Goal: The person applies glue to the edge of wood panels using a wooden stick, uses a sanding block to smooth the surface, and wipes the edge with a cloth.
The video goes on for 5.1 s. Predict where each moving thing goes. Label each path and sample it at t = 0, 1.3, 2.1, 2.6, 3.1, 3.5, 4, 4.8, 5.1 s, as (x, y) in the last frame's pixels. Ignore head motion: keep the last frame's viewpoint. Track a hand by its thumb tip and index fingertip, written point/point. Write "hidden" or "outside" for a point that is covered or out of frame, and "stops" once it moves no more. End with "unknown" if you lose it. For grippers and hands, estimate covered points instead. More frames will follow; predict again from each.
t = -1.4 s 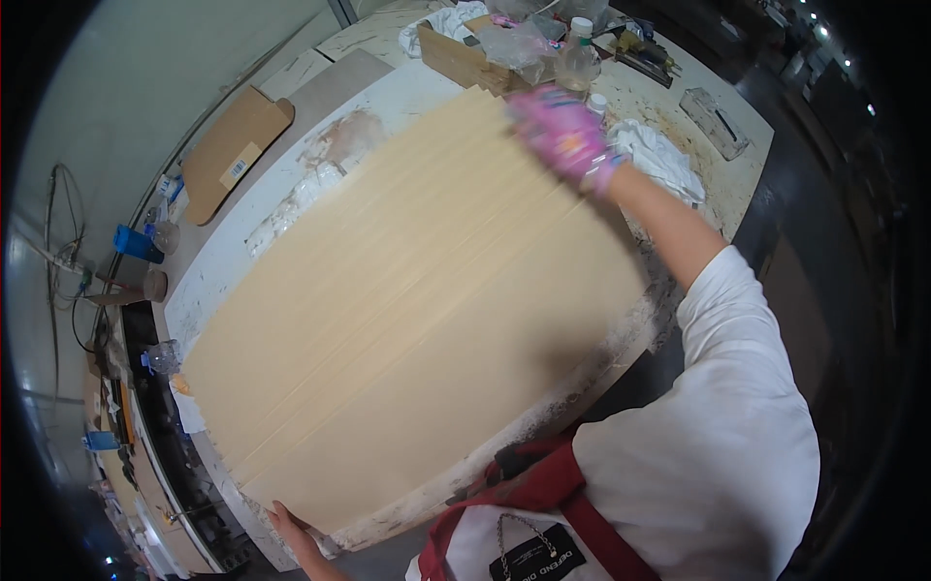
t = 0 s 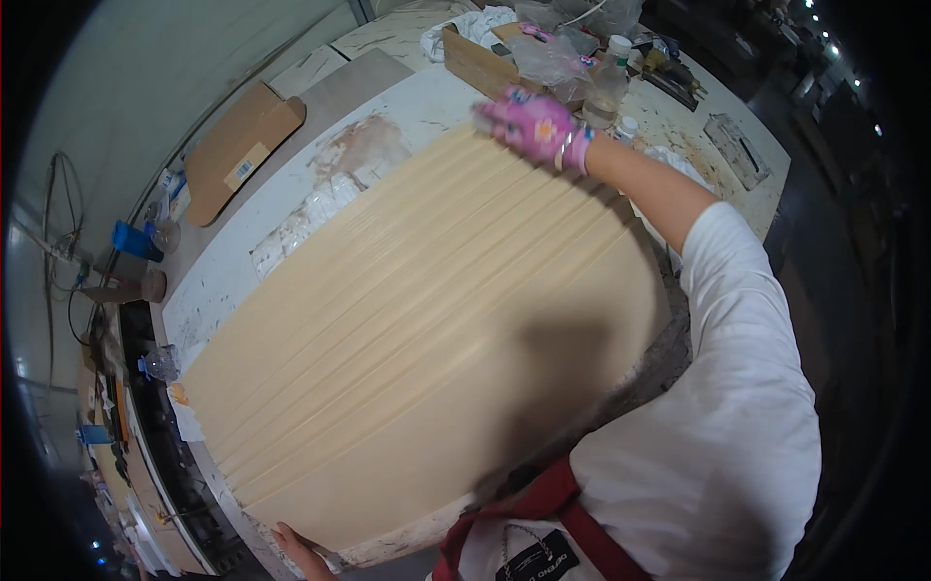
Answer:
dark gray sanding block: (489, 122) (598, 120) (375, 286) (317, 285) (330, 219) (493, 115) (446, 124) (250, 371) (424, 189)
left hand: (277, 525)/(276, 516) (278, 523)/(275, 521) (276, 523)/(277, 514) (280, 525)/(280, 517) (281, 523)/(278, 513) (281, 523)/(278, 513) (289, 520)/(272, 506) (291, 521)/(280, 506) (297, 515)/(284, 504)
right hand: (504, 124)/(484, 113) (600, 127)/(592, 103) (401, 284)/(387, 271) (320, 289)/(327, 276) (332, 226)/(340, 217) (470, 113)/(474, 100) (437, 129)/(443, 128) (253, 371)/(263, 362) (402, 196)/(409, 185)

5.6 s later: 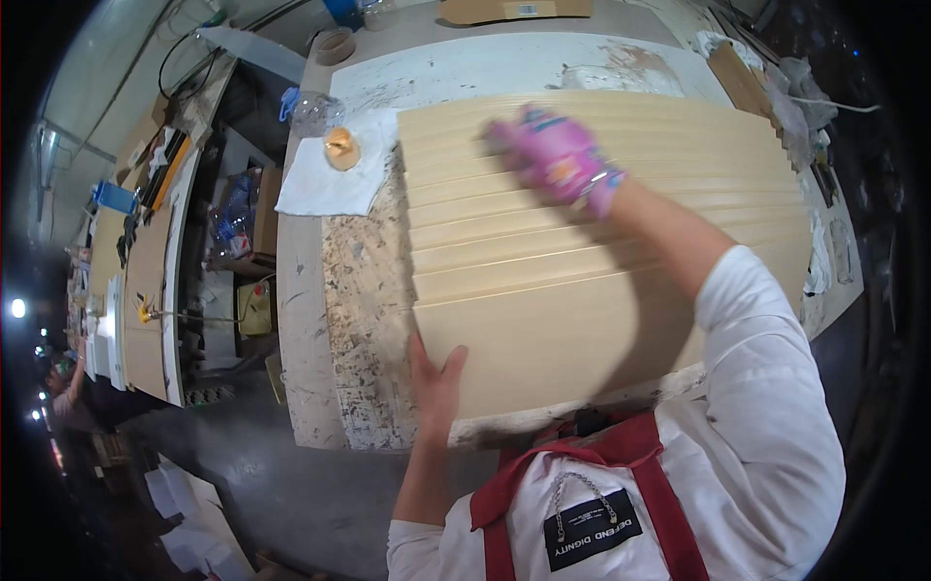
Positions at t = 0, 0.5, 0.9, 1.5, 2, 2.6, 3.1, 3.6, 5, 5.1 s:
dark gray sanding block: (500, 141) (456, 116) (632, 116) (474, 98) (425, 94) (419, 123) (533, 110) (613, 115) (765, 132) (782, 133)
left hand: (456, 347)/(423, 326) (373, 261)/(354, 237) (393, 250)/(377, 227) (392, 247)/(379, 225) (387, 248)/(377, 227) (378, 248)/(371, 226) (374, 252)/(368, 229) (368, 251)/(352, 227) (681, 327)/(693, 309) (679, 327)/(692, 309)
right hand: (501, 124)/(488, 149) (431, 118)/(442, 105) (628, 124)/(630, 106) (453, 115)/(444, 93) (439, 114)/(432, 94) (428, 118)/(439, 127) (539, 113)/(543, 112) (625, 106)/(627, 123) (763, 123)/(758, 132) (774, 119)/(775, 122)

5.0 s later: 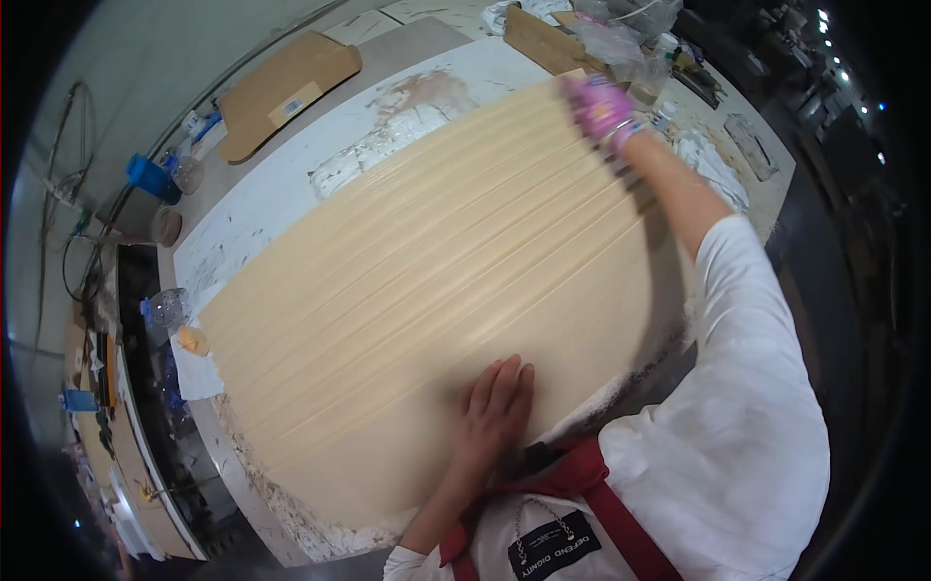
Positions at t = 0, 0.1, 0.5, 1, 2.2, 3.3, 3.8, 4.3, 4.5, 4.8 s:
dark gray sanding block: (570, 92) (595, 77) (301, 231) (442, 162) (601, 64) (249, 404) (252, 434) (252, 439) (306, 353) (257, 417)
left hand: (524, 393)/(527, 373) (521, 394)/(525, 374) (516, 395)/(521, 373) (510, 397)/(515, 378) (512, 392)/(515, 369) (499, 427)/(501, 406) (506, 426)/(503, 408) (503, 424)/(503, 398) (509, 423)/(510, 394) (505, 417)/(504, 397)
right hand: (562, 82)/(562, 97) (576, 68)/(581, 69) (327, 248)/(321, 237) (454, 152)/(462, 159) (602, 62)/(598, 41) (266, 412)/(245, 391) (260, 442)/(271, 422) (265, 439)/(253, 424) (311, 371)/(290, 346) (283, 423)/(258, 403)

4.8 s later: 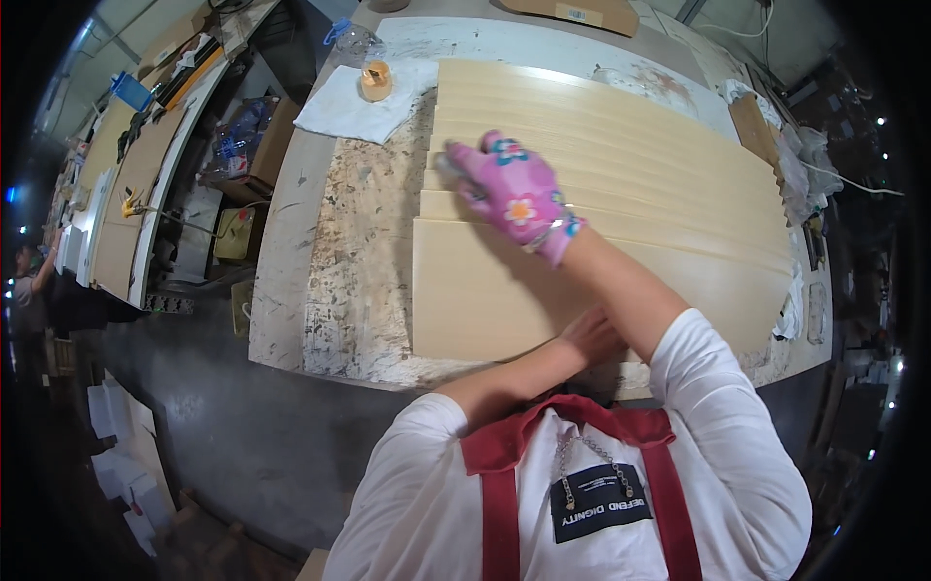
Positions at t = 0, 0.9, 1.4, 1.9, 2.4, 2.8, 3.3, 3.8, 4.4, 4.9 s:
dark gray sanding block: (449, 168) (550, 128) (602, 131) (612, 101) (706, 125) (590, 157) (680, 189) (732, 221) (792, 251) (668, 226)
left hand: (623, 331)/(639, 312) (622, 343)/(639, 316) (627, 338)/(643, 313) (620, 341)/(636, 316) (616, 337)/(634, 315) (610, 336)/(631, 311) (601, 333)/(617, 310) (594, 332)/(609, 305) (594, 332)/(612, 305) (607, 332)/(625, 306)
right hand: (476, 193)/(467, 158) (558, 148)/(563, 127) (592, 137)/(590, 117) (592, 90)/(594, 97) (700, 129)/(697, 122) (609, 160)/(606, 165) (699, 189)/(691, 183) (749, 226)/(744, 217) (784, 251)/(787, 235) (682, 241)/(680, 213)

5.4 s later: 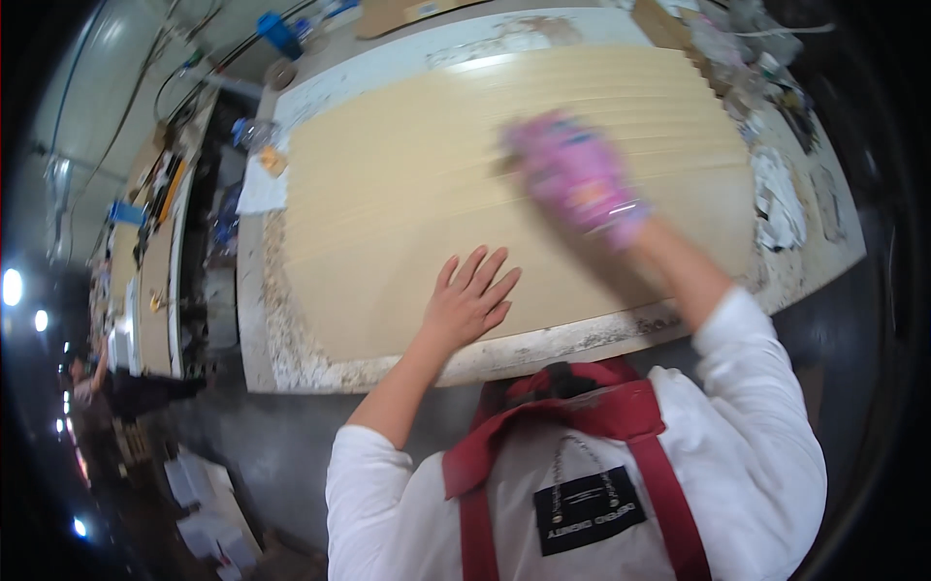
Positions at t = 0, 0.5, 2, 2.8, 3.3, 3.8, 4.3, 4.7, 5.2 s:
dark gray sanding block: (515, 148) (708, 151) (611, 106) hidden hidden hidden hidden hidden (779, 219)
white wiping cloth: (777, 199) (777, 199) (777, 199) (773, 198) (792, 150) (766, 208) (765, 204) (762, 196) (709, 173)
left hand: (502, 306)/(510, 276) (509, 302)/(519, 272) (440, 308)/(446, 285) (601, 253)/(609, 225) (599, 263)/(608, 234) (603, 260)/(617, 235) (643, 229)/(655, 203) stops
right hand: (542, 166)/(531, 141) (710, 151)/(711, 125) (581, 110)/(580, 82) (776, 206)/(793, 217) (789, 175)/(795, 144) (745, 155)/(738, 149) (748, 153)/(745, 138) (755, 149)/(754, 133) (717, 150)/(710, 127)

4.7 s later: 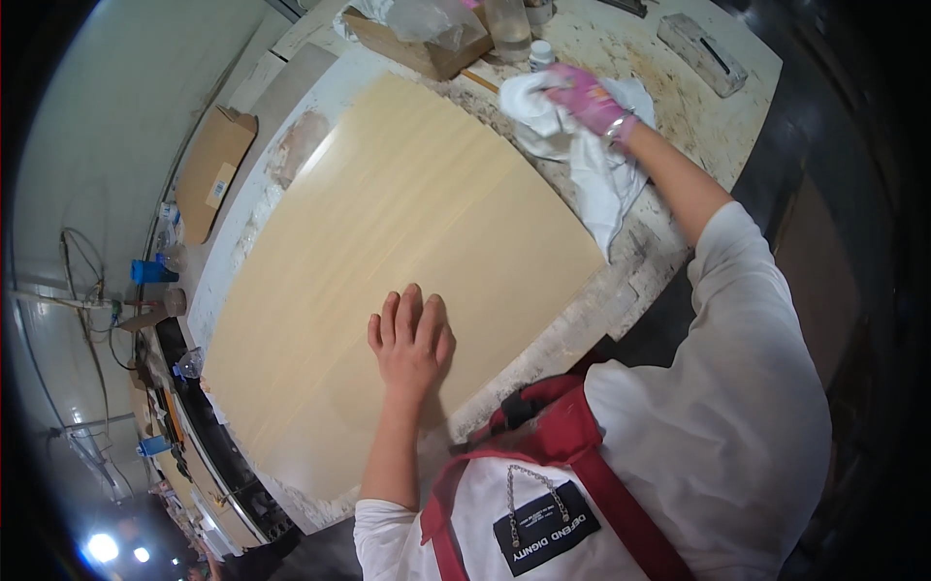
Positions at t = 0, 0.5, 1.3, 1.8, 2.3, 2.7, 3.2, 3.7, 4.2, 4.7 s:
white wiping cloth: (585, 145) (475, 211) (488, 161) (516, 136) (467, 127) (422, 160) (439, 127) (441, 103) (472, 88) (390, 148)
right hand: (539, 100)/(526, 80) (441, 202)/(421, 177) (483, 133)/(484, 116) (511, 97)/(516, 79) (474, 116)/(468, 95) (382, 252)/(365, 242) (475, 107)/(467, 90) (452, 97)/(453, 80) (459, 51)/(459, 43) (364, 230)/(344, 220)

